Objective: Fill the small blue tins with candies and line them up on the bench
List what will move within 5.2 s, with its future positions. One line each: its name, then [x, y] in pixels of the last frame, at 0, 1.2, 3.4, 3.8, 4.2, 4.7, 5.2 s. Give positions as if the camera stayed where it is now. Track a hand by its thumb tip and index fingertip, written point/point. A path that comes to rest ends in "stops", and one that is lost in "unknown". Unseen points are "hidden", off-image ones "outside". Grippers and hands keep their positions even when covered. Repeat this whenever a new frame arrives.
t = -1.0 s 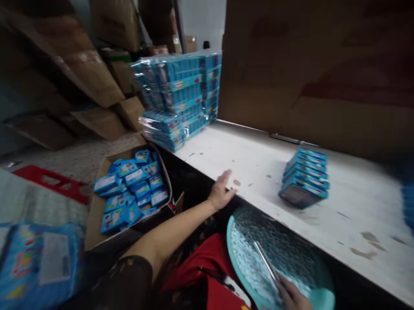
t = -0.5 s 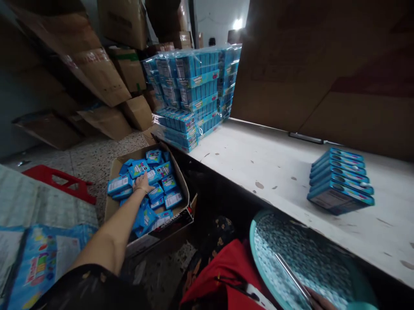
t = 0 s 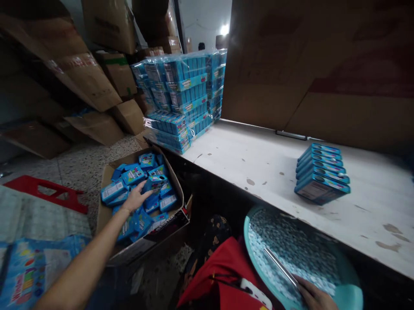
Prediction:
metal scoop: hidden [278, 245] [307, 245] [305, 244] [312, 264] [285, 253] [299, 243]
small blue tin: [152, 183] [253, 233] [268, 225] [272, 231] [264, 221] [259, 212] [272, 233]
left hand: [154, 191]/[151, 180] [255, 256]/[250, 218] [271, 232]/[265, 218] [273, 239]/[272, 225] [266, 228]/[259, 214] [264, 222]/[255, 209] [273, 240]/[273, 227]

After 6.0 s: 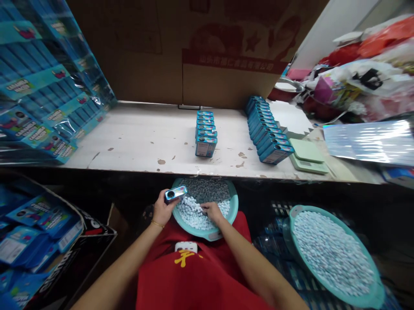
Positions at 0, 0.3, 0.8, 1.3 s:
metal scoop: [195, 207] [205, 201] [193, 199] [208, 207]
small blue tin: [175, 194] [177, 194] [184, 200] [182, 199]
left hand: [178, 199]/[172, 191] [179, 198]/[173, 189] [186, 205]/[185, 195] [181, 204]/[178, 195]
right hand: [205, 210]/[199, 206] [217, 207]/[209, 203] [201, 199]/[199, 200] [220, 208]/[214, 210]

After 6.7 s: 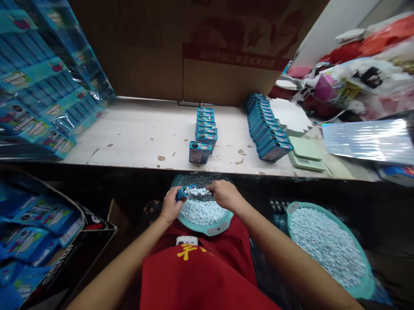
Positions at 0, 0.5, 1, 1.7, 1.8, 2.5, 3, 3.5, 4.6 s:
metal scoop: [200, 192] [210, 193] [200, 207] [201, 208] [201, 209] [202, 210] [201, 198] [193, 195] [195, 198]
small blue tin: [184, 193] [178, 193] [176, 190] [181, 196] [181, 196] [177, 193] [180, 194] [179, 196] [181, 198]
left hand: [184, 198]/[183, 189] [177, 199]/[175, 190] [176, 197]/[171, 188] [182, 201]/[183, 192] [182, 201]/[182, 192] [177, 199]/[172, 190] [178, 200]/[177, 191] [179, 202]/[178, 192] [179, 203]/[180, 193]
right hand: [215, 192]/[208, 194] [222, 194]/[214, 195] [211, 210]/[205, 207] unknown

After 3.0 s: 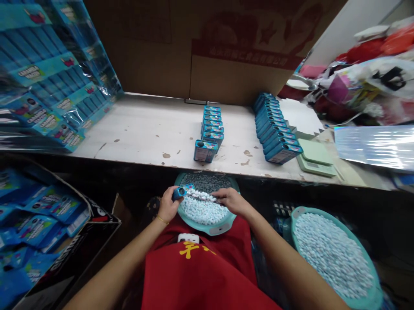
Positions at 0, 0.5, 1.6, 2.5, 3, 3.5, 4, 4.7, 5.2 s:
metal scoop: [204, 197] [197, 193] [198, 196] [210, 209] [210, 209] [210, 209] [210, 209] [210, 209] hidden
small blue tin: [204, 152] [204, 152] [204, 152] [204, 152] [208, 144] [245, 123] [256, 110] hidden hidden
small blue tin: [182, 192] [182, 194] [184, 196] [198, 161] [208, 154] [244, 133] [250, 127] stops
row of blue tins: [212, 126] [212, 126] [212, 126] [212, 126] [210, 125] [244, 111] [253, 103] [251, 112] [251, 112]
left hand: [181, 197]/[180, 189] [181, 200]/[181, 190] [182, 201]/[183, 191] [203, 168]/[189, 141] [217, 154]/[198, 132] [249, 131]/[238, 112] [246, 133]/[236, 118] [77, 239]/[77, 227] outside
right hand: [218, 201]/[208, 198] [212, 194]/[206, 197] [211, 198]/[205, 201] [222, 179]/[218, 170] [200, 115]/[204, 107] [237, 104]/[238, 96] [259, 98]/[265, 85] [200, 225]/[199, 221] unknown

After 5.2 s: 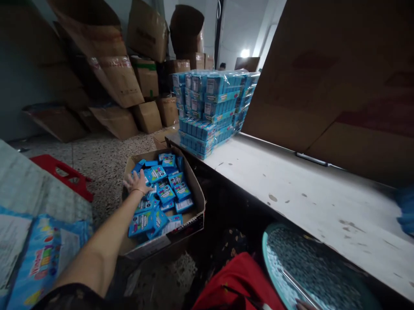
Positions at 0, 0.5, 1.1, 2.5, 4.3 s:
metal scoop: hidden hidden outside hidden [304, 279]
small blue tin: [133, 183] [193, 200] outside [313, 256] [334, 253]
left hand: [156, 187]/[143, 171] [186, 205]/[185, 190] [304, 253]/[319, 264] [270, 244]/[260, 231] [291, 247]/[283, 233]

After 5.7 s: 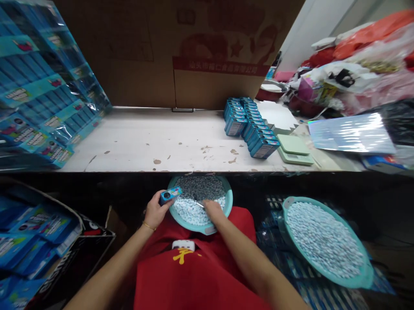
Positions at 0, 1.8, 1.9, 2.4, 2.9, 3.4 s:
metal scoop: [199, 203] [196, 209] [196, 209] [199, 195] [201, 194] [205, 192]
small blue tin: [170, 195] [168, 195] [167, 195] [176, 195] [181, 199] [180, 197]
left hand: [172, 200]/[168, 192] [170, 200]/[165, 192] [170, 200]/[166, 192] [177, 201]/[175, 191] [181, 204]/[180, 194] [184, 203]/[180, 193]
right hand: [210, 204]/[205, 205] [203, 212]/[199, 214] [202, 212]/[197, 213] [212, 199]/[205, 198] unknown

